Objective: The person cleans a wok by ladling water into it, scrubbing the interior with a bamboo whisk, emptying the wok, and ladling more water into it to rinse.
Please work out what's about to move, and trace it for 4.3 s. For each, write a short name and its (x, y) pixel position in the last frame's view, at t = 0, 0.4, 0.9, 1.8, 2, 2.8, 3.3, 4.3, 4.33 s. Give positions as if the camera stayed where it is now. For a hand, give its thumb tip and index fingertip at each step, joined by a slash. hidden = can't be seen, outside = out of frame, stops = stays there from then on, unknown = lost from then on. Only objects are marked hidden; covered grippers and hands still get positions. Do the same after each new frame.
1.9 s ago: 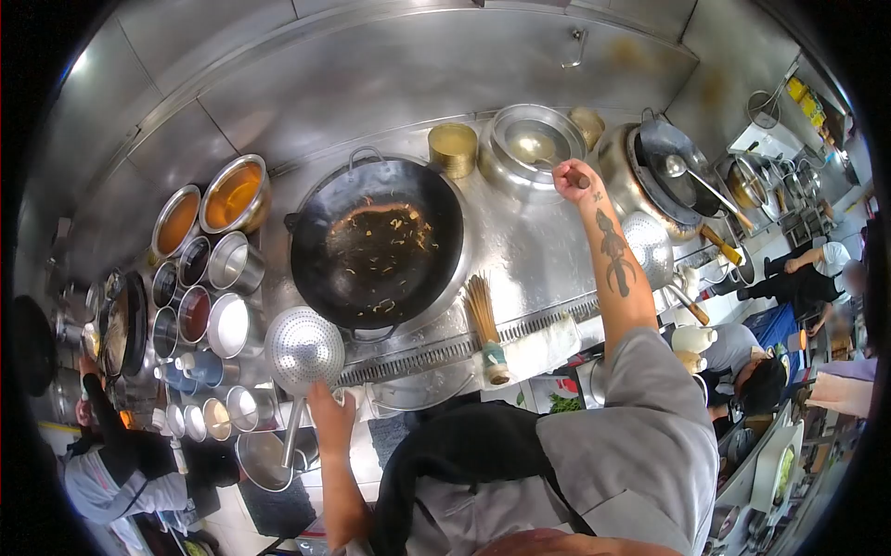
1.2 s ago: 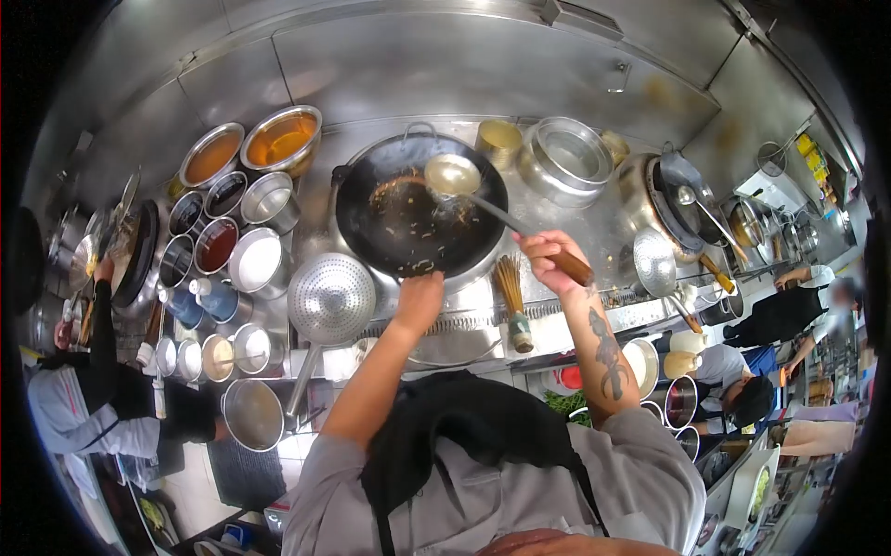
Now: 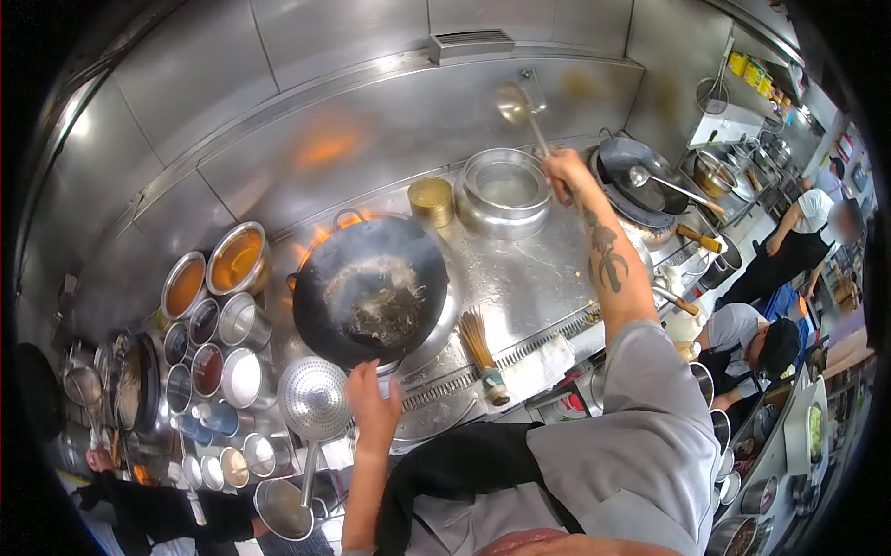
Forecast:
long steel ladle with wooden handle: (537, 133) (581, 117) (608, 128) (609, 144) (595, 132) (530, 195) (475, 236) (524, 185) (526, 187)
steel swivel faucet spout: (535, 92) (538, 78) (553, 79) (557, 89) stops
left hand: (392, 382)/(377, 364) (373, 401)/(365, 391) (374, 408)/(363, 384) (382, 407)/(357, 382) (384, 406)/(359, 380) (368, 417)/(348, 399) (411, 270)/(409, 267) (346, 272)/(348, 279) (344, 276)/(345, 282)
right hand: (547, 163)/(547, 168) (588, 153)/(588, 158) (613, 164)/(611, 166) (608, 180)/(609, 178) (599, 185)/(599, 178) (545, 198)/(546, 200) (535, 252)/(509, 258) (544, 224)/(545, 218) (543, 224)/(544, 219)

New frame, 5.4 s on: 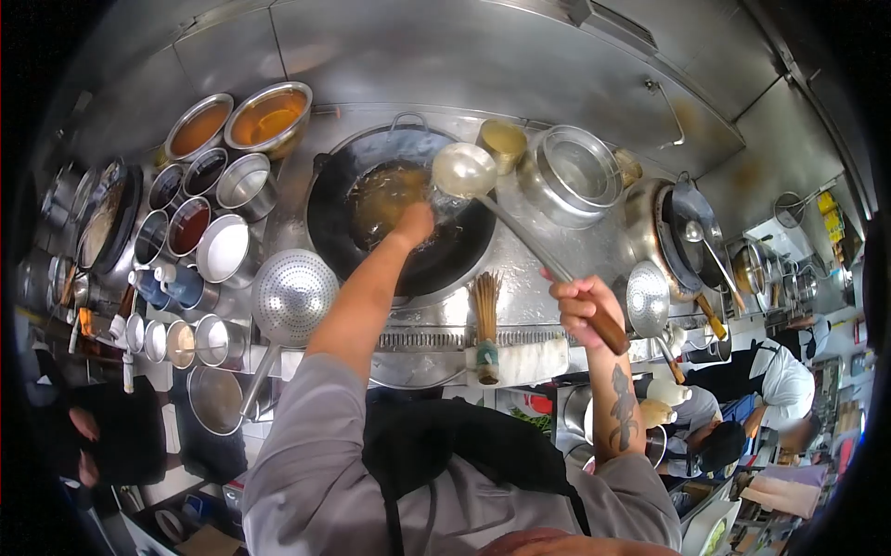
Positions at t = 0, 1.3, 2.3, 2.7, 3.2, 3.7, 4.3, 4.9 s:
long steel ladle with wooden handle: (519, 231) (354, 256) (309, 266) (302, 280) (307, 288) (309, 273) stops
bamboo whisk with teal band: (486, 327) (486, 323) (472, 226) (386, 245) (390, 244) (390, 245) (391, 237) (395, 236)
left hand: (428, 215)/(428, 215) (348, 267)/(350, 279) (245, 307)/(250, 292) (251, 321)/(250, 310) (263, 328)/(269, 314) (258, 308)/(261, 293) (256, 315)/(258, 296) (257, 310)/(256, 303)
right hand: (582, 283)/(548, 274) (476, 348)/(490, 345) (486, 279)/(492, 252) (412, 269)/(412, 252) (421, 260)/(421, 252) (411, 271)/(413, 254) (429, 253)/(427, 241) (428, 250)/(426, 241)

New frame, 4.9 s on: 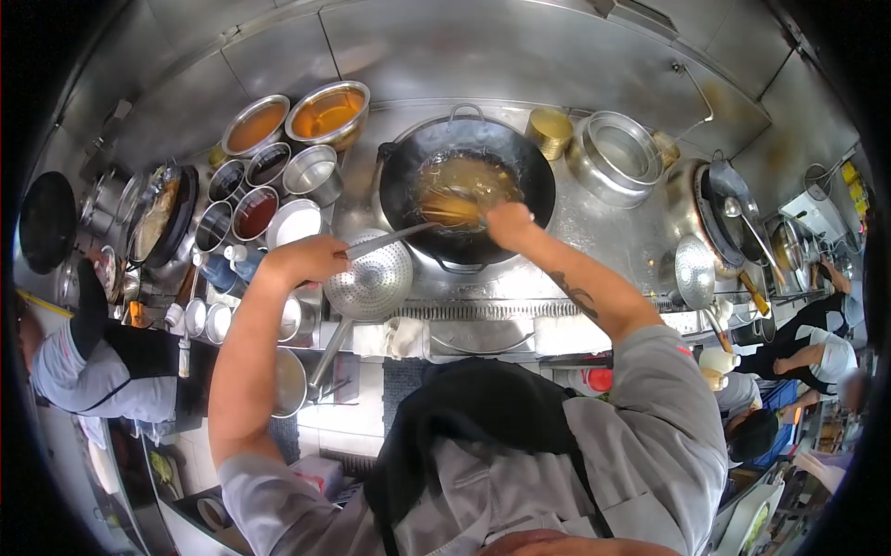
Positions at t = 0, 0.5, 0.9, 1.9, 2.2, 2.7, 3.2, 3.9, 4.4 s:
long steel ladle with wooden handle: (395, 236) (400, 229) (395, 234) (381, 215) (391, 222) (393, 230) (404, 227) (390, 225) (396, 240)
bamboo whisk with teal band: (464, 213) (482, 205) (472, 214) (482, 200) (492, 184) (471, 213) (499, 203) (486, 216) (476, 158)
left hand: (348, 267)/(343, 264) (336, 279)/(341, 259) (335, 292)/(343, 266) (323, 227)/(323, 224) (333, 237)/(331, 233) (343, 247)/(333, 244) (339, 237)/(339, 232) (332, 233)/(332, 227) (336, 289)/(327, 294)
right hand: (496, 222)/(494, 214) (501, 224)/(504, 214) (484, 223)/(487, 221) (506, 220)/(512, 212) (510, 206)/(516, 202) (500, 226)/(505, 214) (519, 217)/(526, 205) (506, 233)/(512, 220) (501, 185)/(504, 170)

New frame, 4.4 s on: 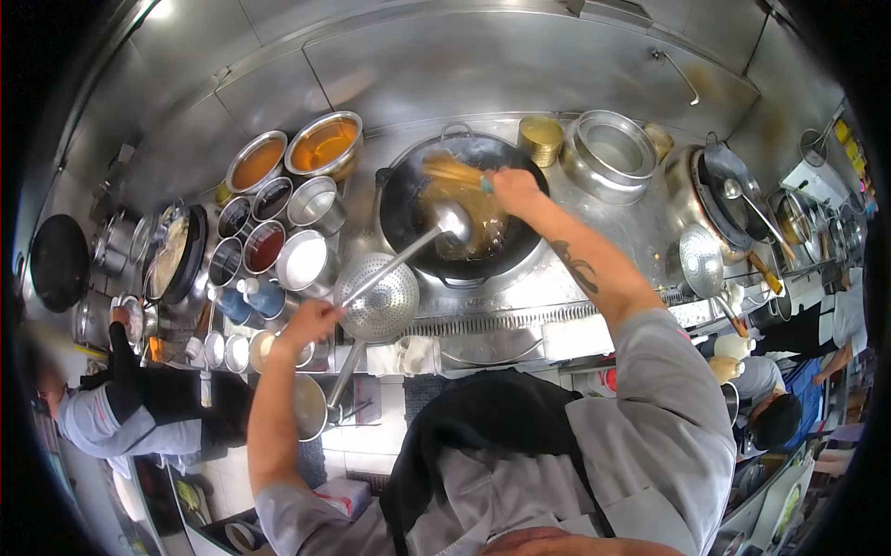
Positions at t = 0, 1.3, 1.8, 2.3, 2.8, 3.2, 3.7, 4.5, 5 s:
long steel ladle with wooden handle: (394, 263) (397, 268) (432, 258) (556, 218) (579, 265) (587, 269) (566, 294) stops
bamboo whisk with teal band: (466, 175) (492, 188) (506, 207) (650, 176) (633, 277) (638, 282) (630, 208) (424, 207) (418, 229)
left hand: (343, 314)/(336, 319) (356, 346)/(353, 343) (433, 327)/(426, 330) (519, 302)/(515, 277) (554, 321)/(550, 309) (578, 331)/(578, 323) (510, 276)/(508, 266) (474, 287)/(475, 287) (467, 289)/(467, 283)
right hand: (493, 199)/(494, 184) (505, 212)/(513, 208) (531, 223)/(537, 219) (650, 221)/(657, 218) (625, 299)/(624, 301) (631, 303)/(628, 305) (633, 256)/(639, 244) (442, 219)/(449, 212) (430, 219)/(435, 202)

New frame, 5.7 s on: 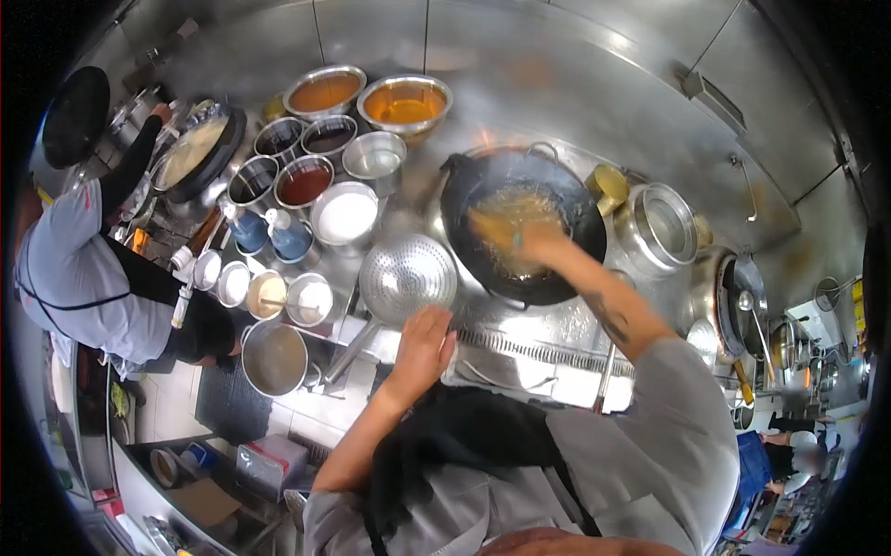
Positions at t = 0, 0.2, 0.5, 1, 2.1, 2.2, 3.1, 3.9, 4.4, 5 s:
bamboo whisk with teal band: (501, 234) (496, 205) (519, 277) (580, 230) (581, 251) (577, 266) (520, 270) (552, 236) (524, 260) (546, 209)
left hand: (454, 341)/(453, 318) (497, 336)/(499, 321) (519, 318)/(520, 313) (519, 315)/(519, 316) (529, 313)/(524, 315) stops
right hand: (504, 239)/(513, 224) (502, 224)/(512, 227) (541, 294)/(550, 289) (583, 257)/(584, 252) (596, 279)/(603, 274) (597, 286)/(604, 280) (541, 286)/(549, 285) (564, 248)/(570, 245) (542, 282)/(550, 279) (553, 232)/(557, 233)

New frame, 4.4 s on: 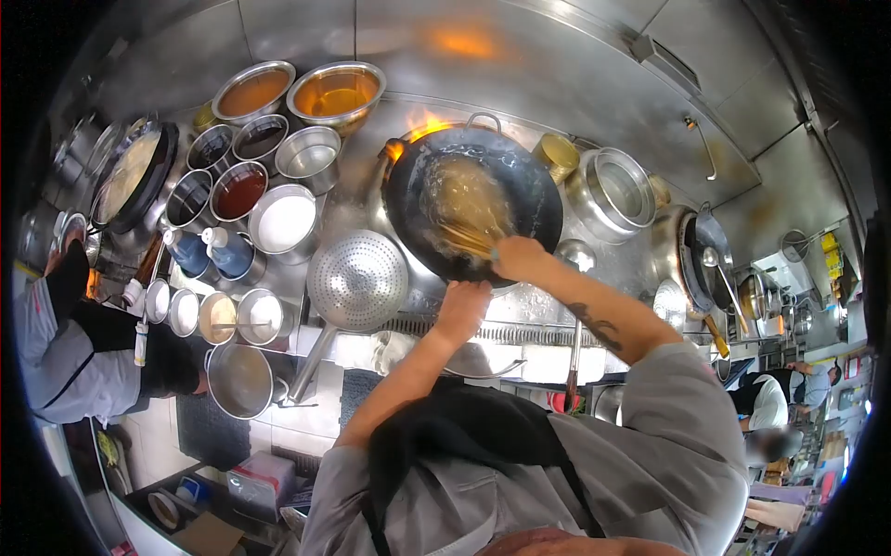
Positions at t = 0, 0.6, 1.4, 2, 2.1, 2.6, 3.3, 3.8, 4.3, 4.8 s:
bamboo whisk with teal band: (475, 243) (494, 187) (449, 203) (507, 205) (499, 192) (491, 209) (461, 210) (463, 236) (503, 216) (491, 176)
right hand: (497, 265)/(505, 260) (503, 210)/(507, 210) (469, 227)/(476, 221) (508, 221)/(514, 221) (502, 212)/(510, 210) (495, 220)/(503, 213) (475, 223)/(463, 198) (487, 244)/(490, 236) (514, 232)/(519, 225) (498, 200)/(507, 193)

